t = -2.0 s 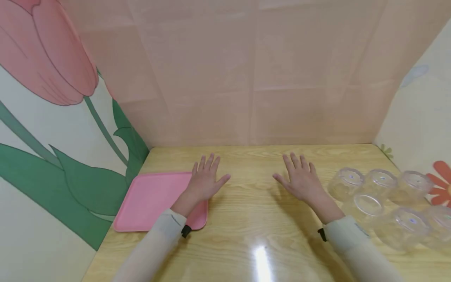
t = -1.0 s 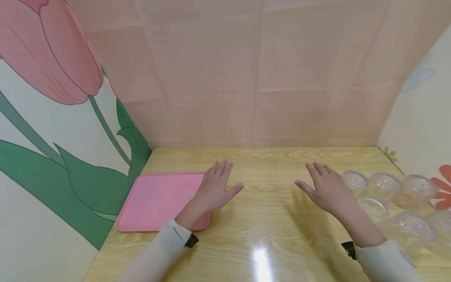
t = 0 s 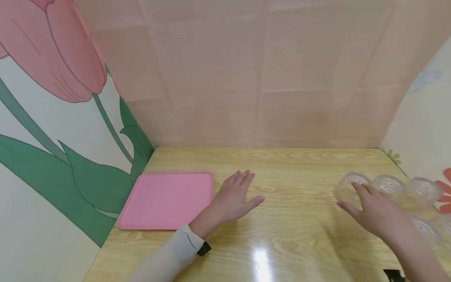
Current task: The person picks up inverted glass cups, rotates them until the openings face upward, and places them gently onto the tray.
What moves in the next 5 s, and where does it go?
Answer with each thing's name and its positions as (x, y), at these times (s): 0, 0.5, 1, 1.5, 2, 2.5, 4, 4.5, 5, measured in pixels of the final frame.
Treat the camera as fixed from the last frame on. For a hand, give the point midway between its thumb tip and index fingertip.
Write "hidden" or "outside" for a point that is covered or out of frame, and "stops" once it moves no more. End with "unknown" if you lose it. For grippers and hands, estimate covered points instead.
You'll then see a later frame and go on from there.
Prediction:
clear smooth glass cup: hidden (365, 214) (365, 214) (365, 214) (365, 213) hidden (318, 185) (308, 180) (297, 175)
right hand: (355, 191) (372, 199) (377, 206) (380, 210) (380, 209) unknown

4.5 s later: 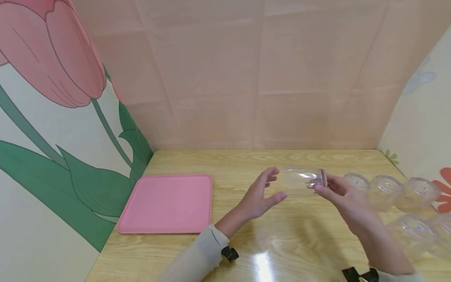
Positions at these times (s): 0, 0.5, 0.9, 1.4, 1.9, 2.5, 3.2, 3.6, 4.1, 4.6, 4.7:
clear smooth glass cup: (305, 181) (294, 177) (289, 176) (283, 175) (279, 175) (275, 175) (269, 176) (260, 177) (250, 178) (238, 180) (235, 180)
left hand: (291, 179) (286, 176) (283, 174) (279, 173) (276, 174) (274, 175) (269, 175) (261, 174) (252, 175) (241, 177) (238, 177)
right hand: (325, 181) (313, 179) (310, 178) (303, 177) (299, 177) (296, 179) (295, 181) (298, 183) (310, 184) (325, 184) (328, 183)

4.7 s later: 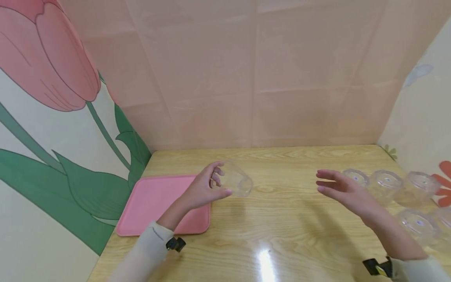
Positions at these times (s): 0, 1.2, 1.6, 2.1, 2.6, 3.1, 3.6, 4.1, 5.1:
clear smooth glass cup: (233, 179) (202, 180) (192, 178) (181, 177) (174, 178) (169, 178) (165, 181) (160, 183) (150, 184)
left hand: (237, 176) (207, 176) (195, 175) (184, 174) (178, 173) (175, 174) (170, 176) (165, 177) (155, 179)
right hand: (327, 181) (358, 177) (368, 177) (372, 181) (370, 182) (369, 181) (367, 181) (366, 186) (365, 185)

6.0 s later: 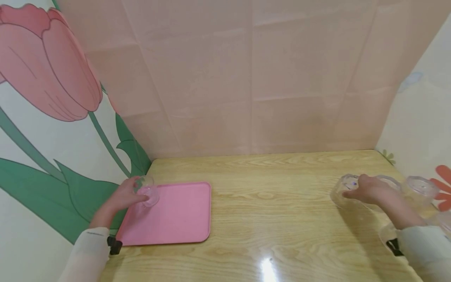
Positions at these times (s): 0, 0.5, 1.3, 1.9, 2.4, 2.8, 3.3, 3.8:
clear faceted glass cup: (347, 191) (347, 191) (348, 192) (347, 191) (343, 189) (338, 184) (328, 180) (321, 178)
left hand: (153, 187) (151, 187) (149, 186) (148, 183) (152, 177) (157, 175) (164, 174) (172, 174)

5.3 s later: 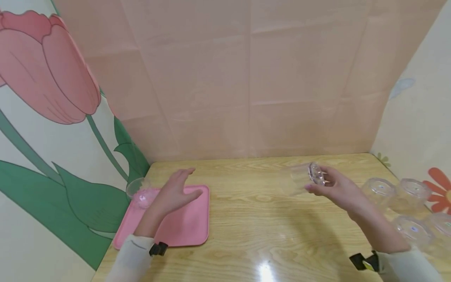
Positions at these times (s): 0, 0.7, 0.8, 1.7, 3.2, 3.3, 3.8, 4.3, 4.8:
clear faceted glass cup: (303, 178) (290, 178) (289, 178) (277, 177) (260, 178) (260, 178) (259, 179) (256, 180) (253, 180)
left hand: (207, 179) (223, 180) (225, 180) (247, 180) (260, 181) (260, 182) (258, 182) (256, 183) (252, 183)
right hand: (320, 176) (310, 177) (308, 177) (293, 177) (277, 179) (276, 179) (274, 178) (271, 182) (267, 183)

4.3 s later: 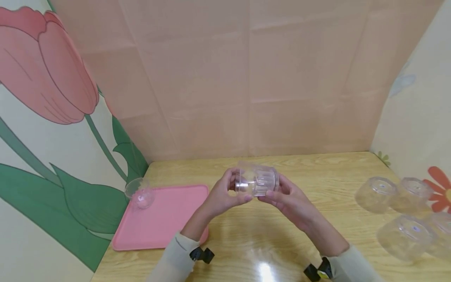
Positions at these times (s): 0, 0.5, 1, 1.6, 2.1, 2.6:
clear faceted glass cup: (257, 180) (254, 180) (246, 181) (223, 184) (207, 188) (190, 189)
left hand: (257, 183) (253, 183) (246, 183) (223, 186) (209, 189) (192, 187)
right hand: (272, 182) (268, 183) (269, 186) (290, 189) (303, 188) (322, 187)

